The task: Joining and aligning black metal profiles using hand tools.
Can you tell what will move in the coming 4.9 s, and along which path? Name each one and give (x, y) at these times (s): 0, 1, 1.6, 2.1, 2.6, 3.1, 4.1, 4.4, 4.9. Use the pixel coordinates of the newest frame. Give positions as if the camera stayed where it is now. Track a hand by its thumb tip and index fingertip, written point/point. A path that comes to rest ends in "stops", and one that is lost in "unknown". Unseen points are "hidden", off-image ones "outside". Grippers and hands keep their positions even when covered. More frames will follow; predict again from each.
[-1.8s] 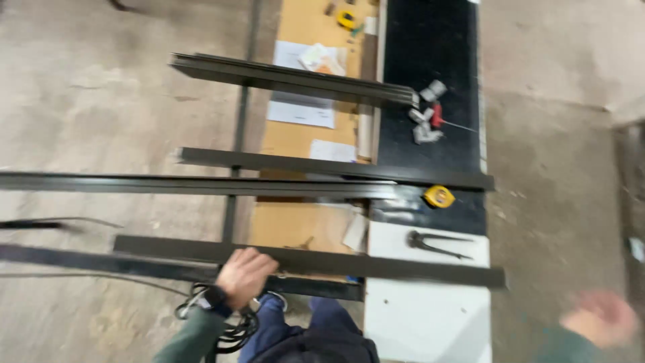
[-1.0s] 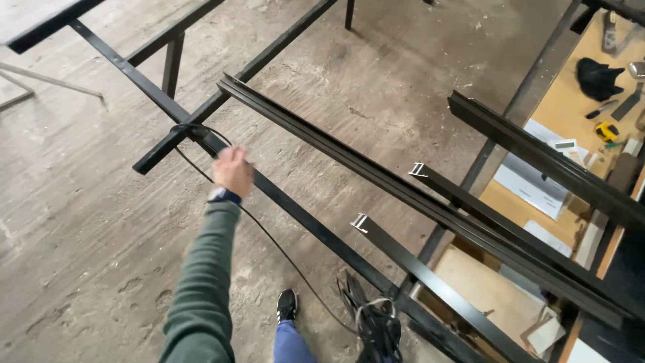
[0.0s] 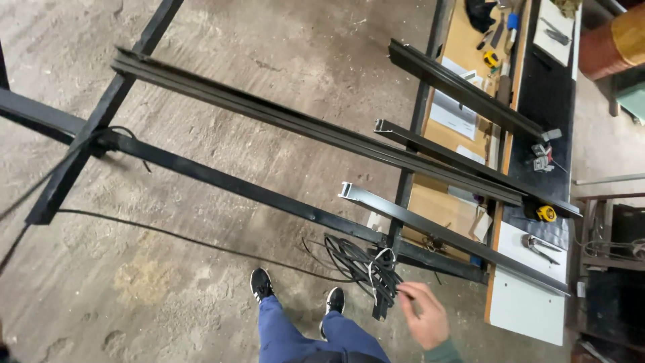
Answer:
dark mitred metal profile: (464, 243) (464, 243) (464, 243) (464, 243) (464, 243) (488, 262) (481, 258) stops
coiled black cable: (361, 266) (352, 277) (360, 272) (376, 278) (371, 291) stops
left hand: (16, 186)/(13, 186) (42, 316)/(39, 312) (365, 255)/(365, 246) (404, 254)/(416, 245) (401, 257)/(407, 254) (344, 212)/(343, 208) (347, 211)/(345, 207) (349, 211)/(347, 209) (338, 215)/(348, 209)
right hand: (400, 295)/(402, 286) (372, 297)/(374, 284) (394, 261)/(391, 247) (434, 255)/(440, 247) (419, 266)/(437, 257) (384, 240)/(387, 219) (385, 233)/(384, 219) stops

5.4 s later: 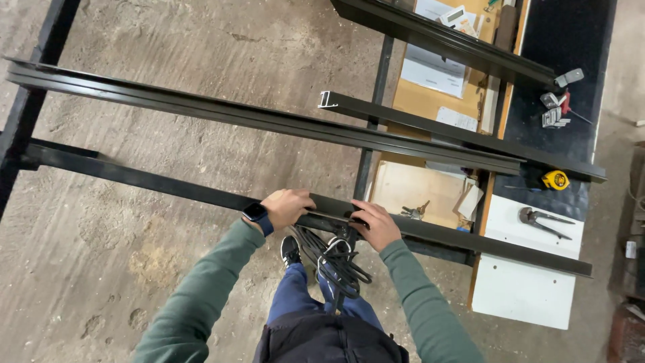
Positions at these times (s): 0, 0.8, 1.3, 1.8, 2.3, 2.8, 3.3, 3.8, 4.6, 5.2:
dark mitred metal profile: (443, 236) (470, 248) (474, 247) (476, 247) (471, 246) stops
left hand: (304, 213)/(312, 208) (345, 235)/(348, 229) (341, 233)/(346, 225) (338, 224)/(337, 219) (343, 235)/(345, 228) (342, 234)/(344, 227) (335, 227)/(337, 220) (336, 234)/(340, 228) (330, 231)/(331, 220) (328, 232)/(333, 225)
right hand: (354, 226)/(356, 217) (387, 244)/(391, 231) (389, 243)/(394, 227) (389, 243)/(393, 226) (387, 243)/(392, 228) (390, 243)/(393, 225) (390, 242)/(394, 226) (390, 242)/(394, 227) (394, 241)/(397, 233) (394, 242)/(400, 220)

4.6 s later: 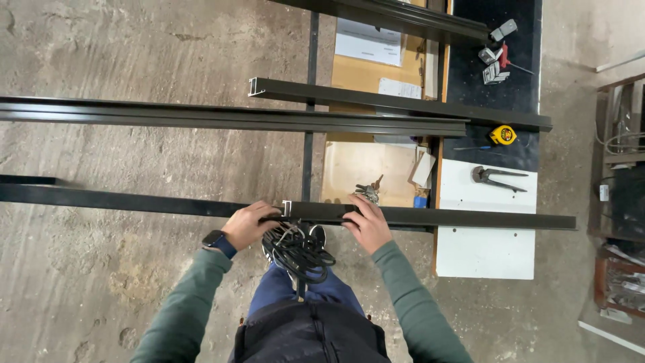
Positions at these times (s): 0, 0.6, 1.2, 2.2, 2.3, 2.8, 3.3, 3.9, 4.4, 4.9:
left hand: (275, 223)/(276, 211) (274, 223)/(279, 216) (277, 224)/(281, 216) (275, 225)/(281, 214) (268, 225)/(274, 216) (283, 225)/(287, 214) (292, 224)/(299, 215) (295, 222)/(299, 213) (285, 222)/(290, 214) (276, 222)/(281, 213)
right hand: (345, 223)/(347, 214) (348, 224)/(349, 201) stops

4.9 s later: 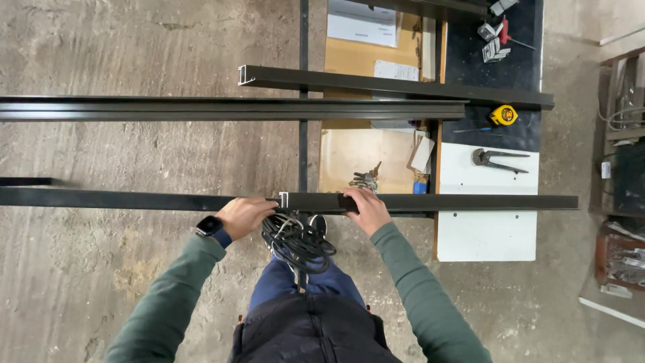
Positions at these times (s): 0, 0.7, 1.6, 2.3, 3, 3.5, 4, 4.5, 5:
dark mitred metal profile: (429, 203) (426, 200) (393, 200) (394, 196) (401, 197) (440, 196) (439, 194) (437, 185) (470, 202)
left hand: (271, 217)/(275, 208) (289, 217)/(298, 204) (250, 213)/(259, 201) (247, 219)/(254, 203) (259, 216)/(263, 206) (409, 222)/(412, 203) (413, 198)/(394, 190) (421, 186)/(397, 178) (503, 202)/(498, 190)
right hand: (347, 216)/(347, 196) (342, 213)/(343, 192) (320, 213)/(322, 191) (321, 212)/(322, 189) (324, 212)/(325, 189) (474, 202)/(486, 191) (497, 193)/(494, 190) (482, 187)/(476, 184) (500, 176)/(504, 150)

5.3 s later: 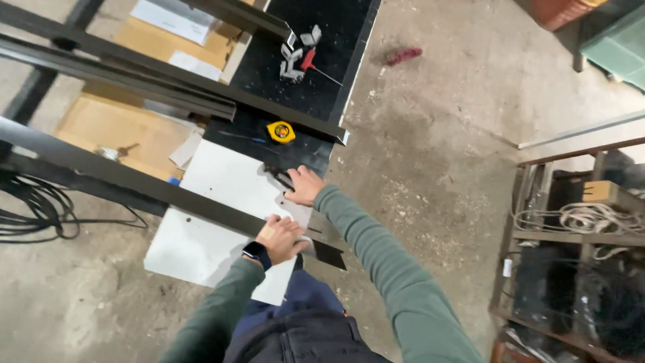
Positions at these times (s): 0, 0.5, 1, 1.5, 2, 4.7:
dark mitred metal profile: (176, 197) (194, 190) (198, 190) (195, 190) (189, 192) (116, 179)
black steel pincers: (283, 178) (353, 213) (352, 230) (352, 228) (348, 230) (284, 165)
left hand: (307, 241)/(301, 231) (315, 234)/(296, 221) (315, 231)/(297, 223) (316, 231)/(294, 227) (313, 231)/(290, 228) (71, 184)/(71, 146)
right hand: (292, 193)/(292, 173) (365, 221)/(358, 210) (361, 236)/(341, 227) (359, 234)/(342, 227) (354, 232)/(355, 223) (274, 165)/(278, 165)

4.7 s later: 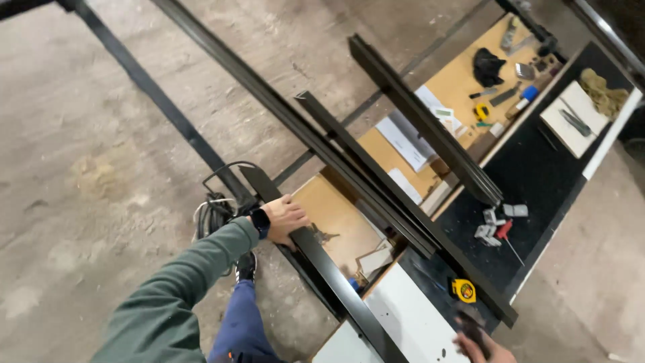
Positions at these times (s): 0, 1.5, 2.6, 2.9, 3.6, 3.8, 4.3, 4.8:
dark mitred metal profile: (328, 270) (303, 273) (314, 277) (315, 283) (357, 313) (345, 301) (334, 300) (341, 313)
black steel pincers: (473, 337) (290, 204) (306, 203) (297, 184) (423, 343) (402, 317) stops
left hand: (289, 253)/(304, 223) (301, 264)/(302, 257) (312, 268)/(310, 263) (310, 274)/(312, 264) (321, 265)/(322, 235) (256, 206)/(244, 192) (249, 208)/(237, 187) (303, 294)/(322, 256)
right hand: (467, 334)/(462, 330) (269, 184)/(260, 196) (279, 183)/(279, 191) (283, 164)/(275, 159) (429, 359)/(447, 341) outside outside outside

